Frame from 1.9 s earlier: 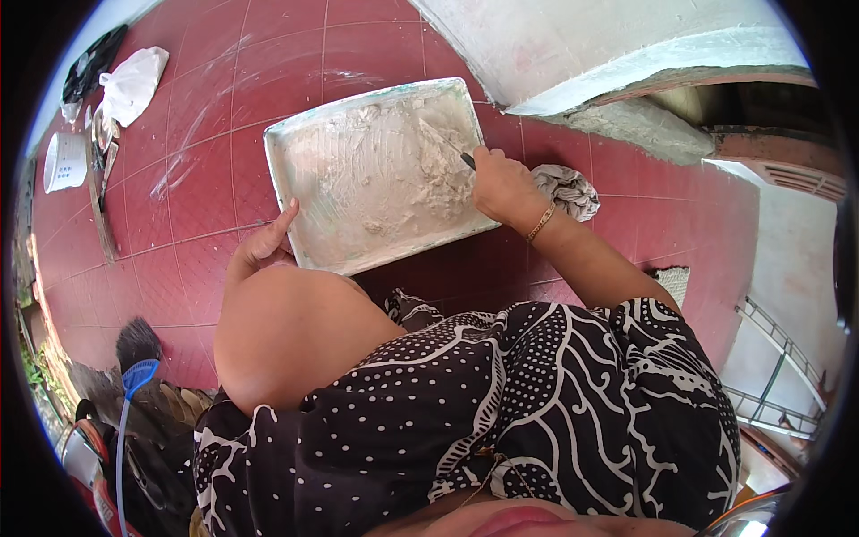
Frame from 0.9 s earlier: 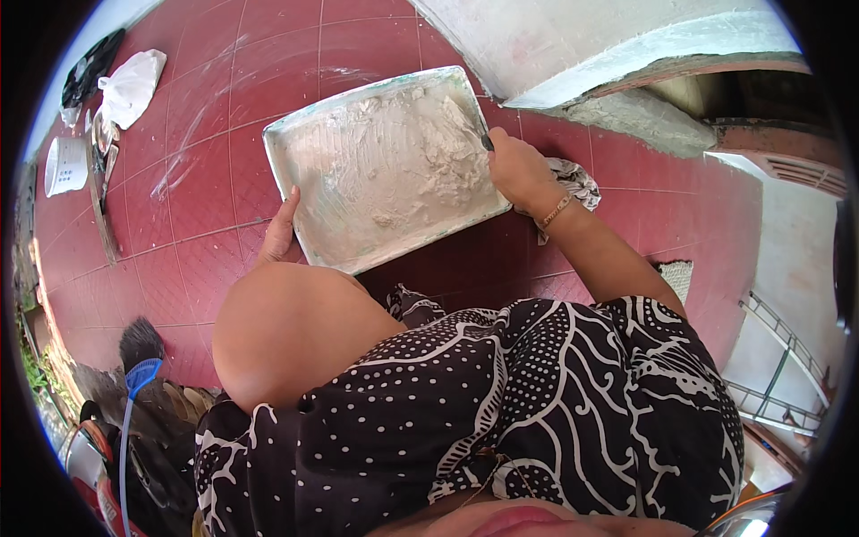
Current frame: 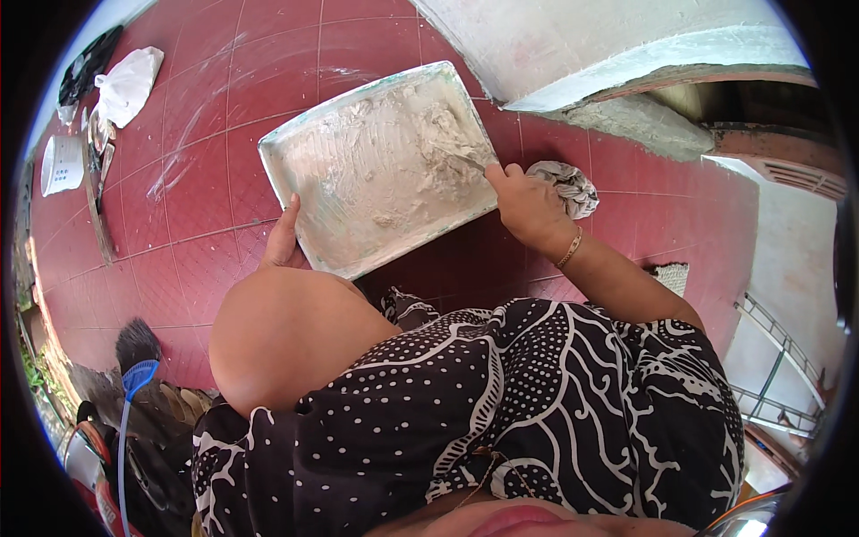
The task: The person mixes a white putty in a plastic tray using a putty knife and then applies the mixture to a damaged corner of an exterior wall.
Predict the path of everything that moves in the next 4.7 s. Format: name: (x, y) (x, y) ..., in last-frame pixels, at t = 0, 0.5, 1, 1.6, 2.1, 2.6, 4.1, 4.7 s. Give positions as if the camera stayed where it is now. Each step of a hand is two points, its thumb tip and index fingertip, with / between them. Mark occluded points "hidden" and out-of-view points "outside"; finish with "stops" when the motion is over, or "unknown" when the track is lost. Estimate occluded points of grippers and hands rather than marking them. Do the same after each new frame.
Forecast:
black-handled putty knife: (483, 168) (489, 157) (472, 146) (454, 129) (460, 115) (431, 123) (439, 132) (430, 149)
right hand: (507, 184)/(498, 171) (510, 162)/(502, 153) (477, 153)/(480, 148) (463, 151)/(469, 140) (463, 123)/(470, 114) (440, 127)/(444, 117) (449, 139)/(451, 130) (449, 153)/(452, 146)

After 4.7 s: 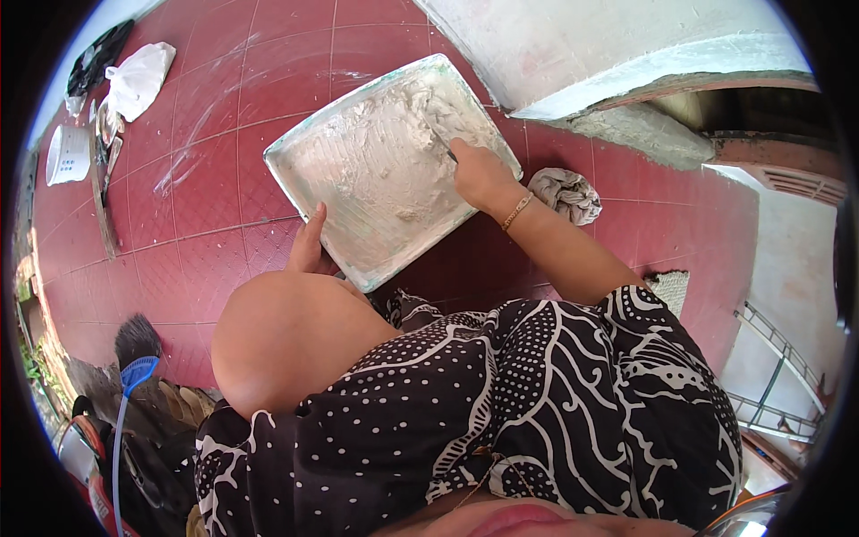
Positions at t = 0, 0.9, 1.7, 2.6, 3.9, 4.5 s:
black-handled putty knife: (448, 150) (448, 96) (475, 126) (453, 145) (466, 137) (474, 114)
right hand: (467, 155)/(469, 149) (461, 101)/(462, 98) (490, 132)/(491, 133) (458, 150)/(459, 166) (485, 143)/(485, 142) (483, 118)/(492, 120)

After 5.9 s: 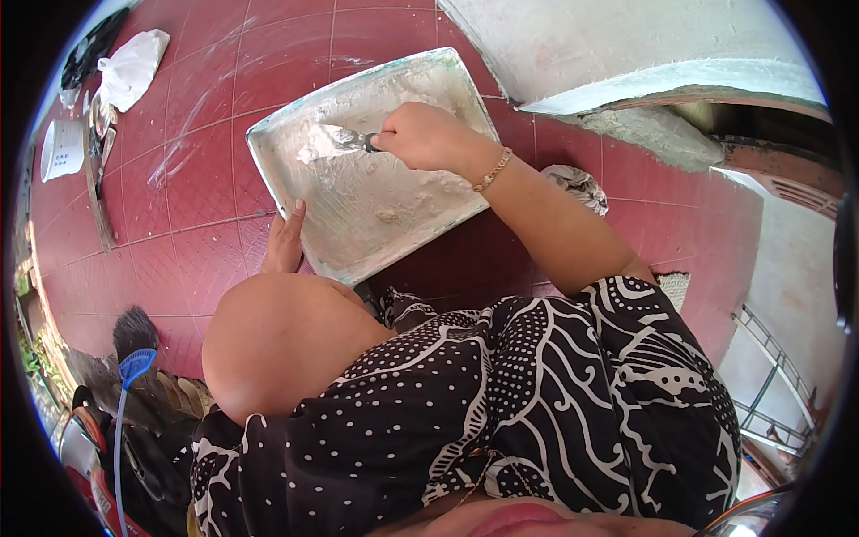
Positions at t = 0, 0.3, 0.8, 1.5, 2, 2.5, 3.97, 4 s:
black-handled putty knife: (365, 142) (434, 104) (418, 173) (445, 136) (452, 143) (471, 153) stops
crumpled beige rag: (576, 191) (576, 191) (576, 191) (576, 191) (576, 191) (576, 191) (552, 214) (546, 215)
left hand: (298, 197)/(310, 193) (294, 185)/(301, 183) (312, 187)/(320, 177) (304, 175)/(312, 169) (288, 166)/(300, 162) (280, 159)/(293, 162) (312, 289)/(373, 284) (322, 283)/(371, 280)
right hand: (385, 134)/(408, 143) (428, 95)/(444, 112) (441, 189)/(440, 172) (472, 150)/(473, 141) (475, 157)/(476, 150) (366, 199)/(349, 187) (555, 230)/(575, 195) (550, 229)/(571, 194)

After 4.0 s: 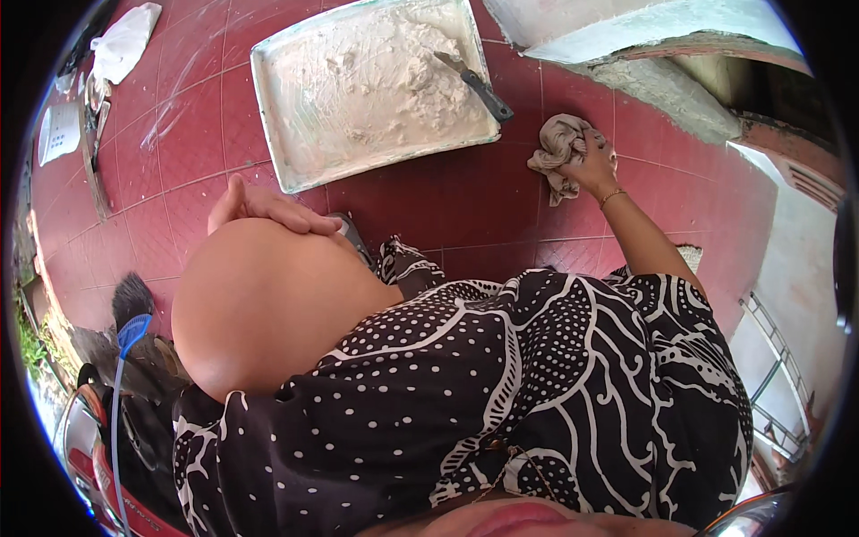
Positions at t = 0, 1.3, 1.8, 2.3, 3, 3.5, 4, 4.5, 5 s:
white plastic tray of putty: (372, 91) (372, 91) (372, 91) (372, 91) (424, 40) (419, 50) (416, 66) (414, 73) (397, 72)
black-handled putty knife: (472, 82) (472, 82) (489, 66) (473, 12) (486, 27) (521, 47) (548, 69) (535, 94) (557, 77)
crumpled beige rag: (564, 153) (536, 191) stops
left hand: (243, 183)/(316, 184) (386, 155)/(406, 182) (407, 216)/(416, 228) (214, 75)/(222, 76) (275, 68)/(281, 76) (278, 24)/(310, 33) (288, 26)/(317, 32) (317, 32)/(339, 37) (282, 38)/(308, 44)
right hand: (569, 163)/(594, 127) (568, 201)/(573, 197) (509, 82)/(524, 63) (499, 1)/(505, 2) (543, 22)/(542, 18) (591, 44)/(575, 36) (611, 77)/(616, 83) (589, 105)/(595, 104) (649, 83)/(627, 97)

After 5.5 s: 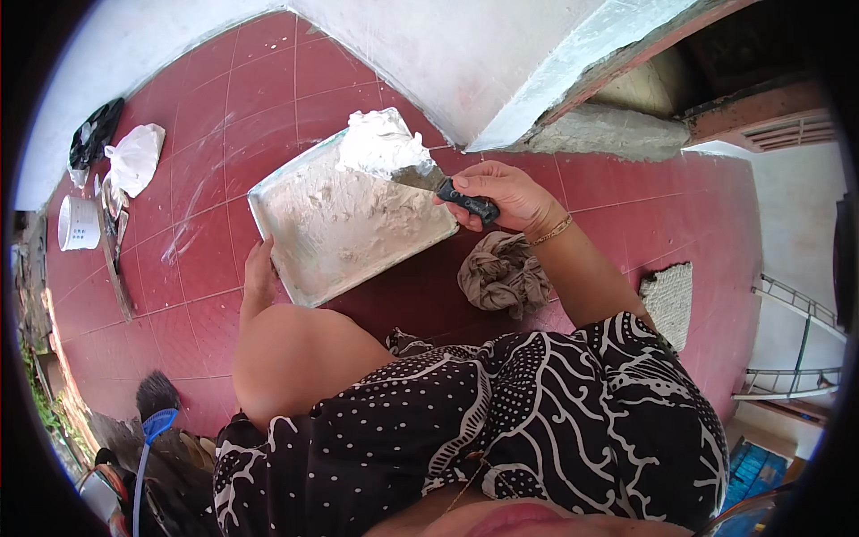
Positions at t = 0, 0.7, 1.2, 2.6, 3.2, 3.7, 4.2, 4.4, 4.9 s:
black-handled putty knife: (440, 188) (646, 179) hidden (794, 188) hidden hidden hidden hidden hidden
left hand: (268, 233)/(276, 235) (244, 236)/(231, 246) (297, 156)/(260, 168) unknown
right hand: (455, 177)/(439, 196) (680, 179)/(647, 180) unknown

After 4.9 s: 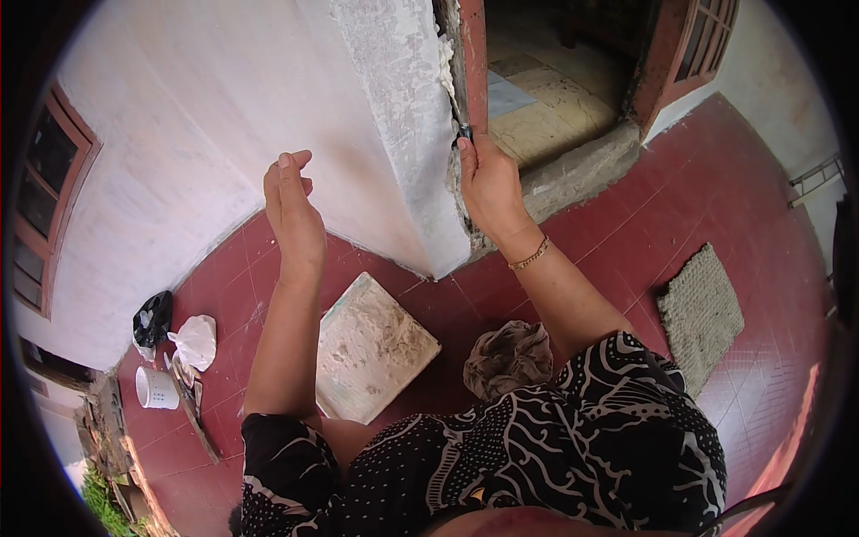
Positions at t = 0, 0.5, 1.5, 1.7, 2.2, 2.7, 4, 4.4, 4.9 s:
black-handled putty knife: (462, 126) (472, 156) (509, 204) (512, 179) (484, 135) (464, 130) (494, 187) (476, 189) (524, 202)
left hand: (281, 154)/(307, 152) (296, 159)/(319, 160) (269, 195)/(303, 182) (265, 204)/(298, 195) (259, 204)/(288, 194) (279, 194)/(304, 189) (291, 194)/(317, 188) (283, 208)/(310, 198) (307, 213)/(333, 200)
right hand: (466, 139)/(472, 140) (477, 171)/(480, 176) (505, 229)/(498, 216) (518, 196)/(498, 189) (477, 146)/(460, 159) (456, 137)/(445, 160) (497, 188)/(496, 220) (474, 191)/(477, 222) (527, 201)/(524, 237)

